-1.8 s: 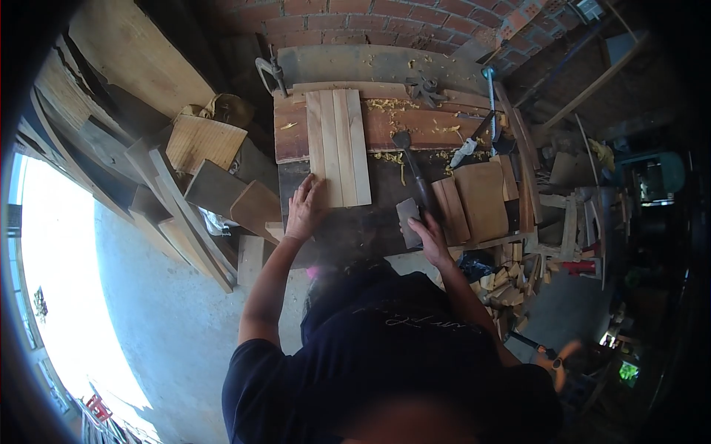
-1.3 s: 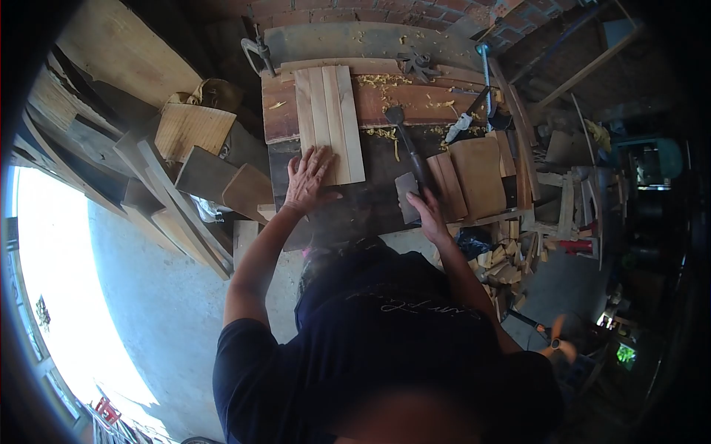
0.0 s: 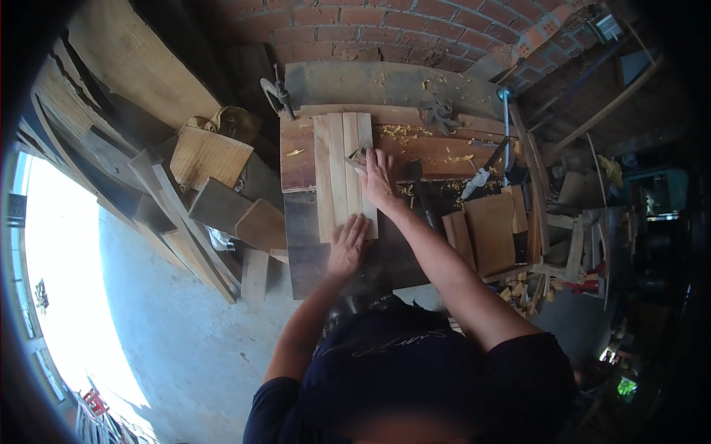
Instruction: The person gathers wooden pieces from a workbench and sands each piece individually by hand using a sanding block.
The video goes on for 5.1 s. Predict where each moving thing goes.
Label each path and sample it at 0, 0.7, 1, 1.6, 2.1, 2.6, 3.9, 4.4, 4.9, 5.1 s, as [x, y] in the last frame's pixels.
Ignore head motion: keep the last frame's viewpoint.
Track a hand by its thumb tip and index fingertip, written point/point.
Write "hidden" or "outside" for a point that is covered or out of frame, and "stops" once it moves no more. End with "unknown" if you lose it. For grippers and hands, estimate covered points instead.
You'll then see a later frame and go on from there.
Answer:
sandpaper-wrapped sanding block: [360, 161] [352, 142] [349, 124] [409, 214] [434, 219] [529, 199] [351, 241] [410, 234] stops
dark long-handled scraper: [423, 201] [423, 201] [423, 201] [412, 196] [431, 202] [524, 194] [527, 205] stops
left hand: [368, 244]/[367, 221] [366, 243]/[368, 222] [365, 242]/[368, 222] [369, 242]/[371, 223] [371, 244]/[372, 224] [375, 243]/[373, 223] [350, 284]/[346, 263] [350, 292]/[348, 271] [353, 297]/[346, 273] [355, 298]/[346, 275]
right hand: [359, 169]/[368, 150] [350, 149]/[359, 134] [345, 138]/[355, 125] [409, 218]/[423, 212] [440, 233]/[450, 224] [528, 207]/[536, 207] [358, 266]/[367, 251] [404, 260]/[431, 241] [450, 281]/[470, 268] [457, 261]/[467, 244]

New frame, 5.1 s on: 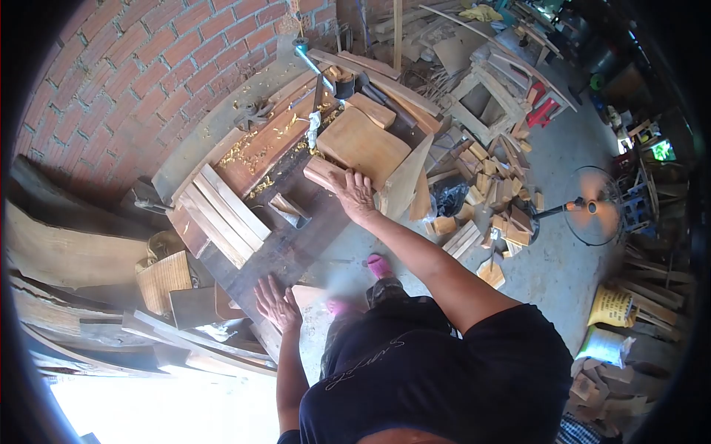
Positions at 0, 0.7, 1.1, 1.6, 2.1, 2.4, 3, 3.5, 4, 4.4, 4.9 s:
sandpaper-wrapped sanding block: [289, 211] [289, 211] [289, 211] [289, 211] [289, 211] [289, 211] [289, 211] [283, 201] [280, 196] [249, 200] [240, 207]
single pale wooden slat: [235, 202] [235, 202] [235, 202] [235, 202] [235, 202] [235, 202] [235, 202] [230, 197] [245, 191] [247, 199] [243, 200]
bunch of three pale wooden slats: [219, 222] [219, 222] [219, 222] [219, 222] [219, 222] [219, 222] [219, 222] [219, 222] [219, 222] [218, 219] [225, 235]
left hand: [290, 288]/[268, 277] [305, 277]/[270, 275] [326, 283]/[295, 276] [392, 353]/[392, 360] [408, 310]/[405, 315] [424, 296]/[418, 295] [328, 288]/[323, 286] [267, 219]/[246, 219] [262, 219]/[251, 217] [244, 228]/[210, 230] [248, 261]/[214, 254]
right hand: [342, 192]/[333, 173] [407, 248]/[405, 242] [467, 260]/[467, 261] [485, 285]/[486, 284] [507, 290]/[508, 291] [500, 279]/[501, 279] [364, 242]/[368, 234] [289, 212]/[288, 193] [279, 204]/[287, 190] [248, 210]/[253, 194] [241, 218]/[241, 193]

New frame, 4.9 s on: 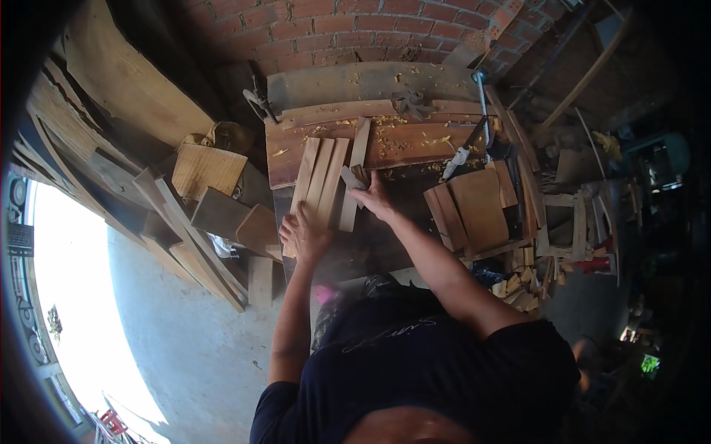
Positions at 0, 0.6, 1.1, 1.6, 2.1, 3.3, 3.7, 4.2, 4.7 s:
sandpaper-wrapped sanding block: [354, 181] [413, 182] [351, 176] [356, 181] [338, 150] [340, 167] [335, 149] [336, 122] [337, 119]
single pale wooden slat: [355, 172] [410, 163] [348, 168] [345, 163] [346, 159] [342, 163] [343, 162] [343, 170] [343, 172]
bunch of three pale wooden slats: [317, 191] [366, 197] [401, 186] stops
left hand: [327, 233]/[298, 203] [383, 235]/[357, 202] [353, 236]/[340, 218] [361, 222]/[342, 199] [363, 220]/[346, 197] [365, 217]/[340, 198] [365, 220]/[348, 195] stops
right hand: [349, 193]/[362, 168] [407, 195]/[419, 174] [351, 189]/[357, 168] [352, 188]/[365, 173] [335, 158]/[348, 149] [337, 175]/[351, 166] [332, 155]/[345, 145] [334, 137]/[348, 125] [336, 140]/[346, 131]

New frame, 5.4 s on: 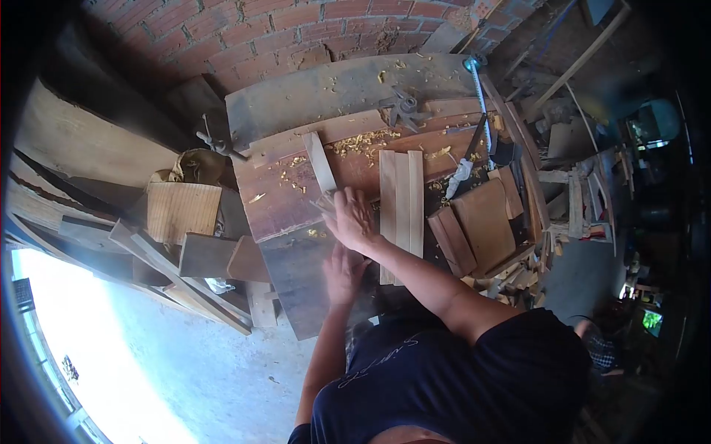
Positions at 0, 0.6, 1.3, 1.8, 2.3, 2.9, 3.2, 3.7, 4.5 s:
sandpaper-wrapped sanding block: [329, 206] [339, 211] [325, 220] [307, 187] [317, 207] [327, 157] [356, 209] [309, 197] [308, 192]
single pale wooden slat: [329, 190] [335, 201] [334, 226] [333, 227] [334, 221] [329, 233] [331, 241] [335, 245] [333, 248]
left hand: [367, 264]/[346, 241] [359, 265]/[338, 241] [335, 261]/[353, 265] [337, 264]/[350, 276] [340, 265]/[351, 271] [335, 272]/[357, 275] [331, 277]/[354, 272] [332, 282]/[358, 278] [329, 288]/[353, 290]
right hand: [326, 210]/[336, 194] [340, 223]/[353, 202] [320, 230]/[335, 213] [304, 196]/[318, 183] [312, 217]/[326, 201] [322, 170]/[336, 153] [348, 221]/[363, 202] [308, 214]/[319, 197] [306, 206]/[317, 190]

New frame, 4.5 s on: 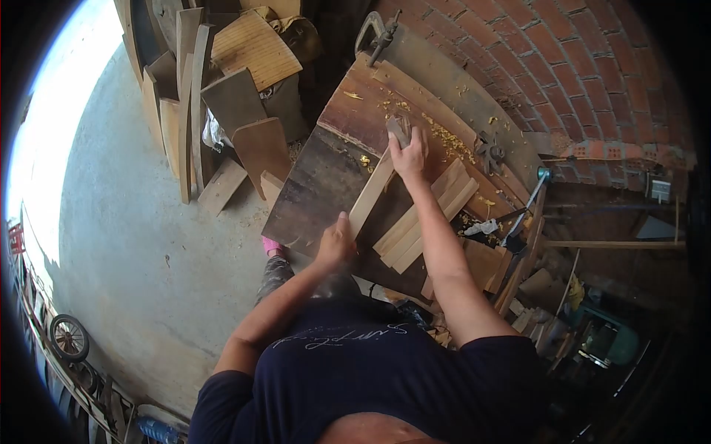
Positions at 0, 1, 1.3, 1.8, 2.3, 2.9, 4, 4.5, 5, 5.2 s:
sandpaper-wrapped sanding block: [399, 131] [386, 174] [382, 170] [416, 119] [371, 218] [408, 211] [407, 147] [408, 155] [435, 161] [407, 182]
single pale wooden slat: [375, 185] [379, 181] [379, 179] [360, 171] [367, 150] [374, 201] [373, 191] [366, 195] stops
left hand: [343, 212]/[355, 233] [353, 211]/[362, 231] [351, 209]/[360, 231] [328, 213]/[320, 208] [342, 121]/[351, 121] [362, 202]/[371, 213] [360, 205]/[365, 215] [348, 208]/[360, 221] [368, 213]/[361, 208] [358, 217]/[352, 208]
right hand: [388, 138]/[406, 137] [382, 174]/[400, 169] [373, 177]/[392, 169] [405, 125]/[422, 119] [368, 230]/[363, 196] [395, 215]/[410, 213] [397, 152]/[412, 152] [398, 161]/[413, 159] [435, 155]/[436, 158] [398, 186]/[412, 184]

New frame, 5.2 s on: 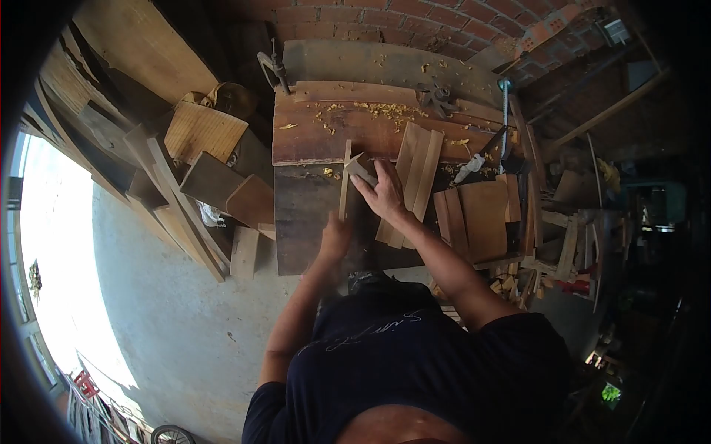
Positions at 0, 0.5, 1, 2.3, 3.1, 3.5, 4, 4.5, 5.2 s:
sandpaper-wrapped sanding block: [361, 171] [354, 198] [336, 209] [356, 148] [354, 149] [341, 177] [344, 151] [350, 126] [389, 181]
single pale wooden slat: [343, 198] [345, 202] [347, 196] [355, 198] [349, 185] [350, 181] [349, 185] [350, 183] [334, 189]
left hand: [348, 221]/[341, 215] [352, 224]/[351, 219] [352, 222]/[350, 217] [357, 225]/[346, 217] [355, 209]/[336, 186] [352, 210]/[335, 190] [353, 211]/[334, 195] [354, 207]/[335, 194] [329, 223]/[312, 203]
right hand: [354, 179]/[368, 170] [348, 203]/[361, 190] [335, 207]/[345, 187] [347, 159]/[365, 151] [350, 151]/[365, 145] [339, 173]/[352, 164] [339, 157]/[354, 150] [344, 135]/[359, 130] [392, 169]/[378, 170]

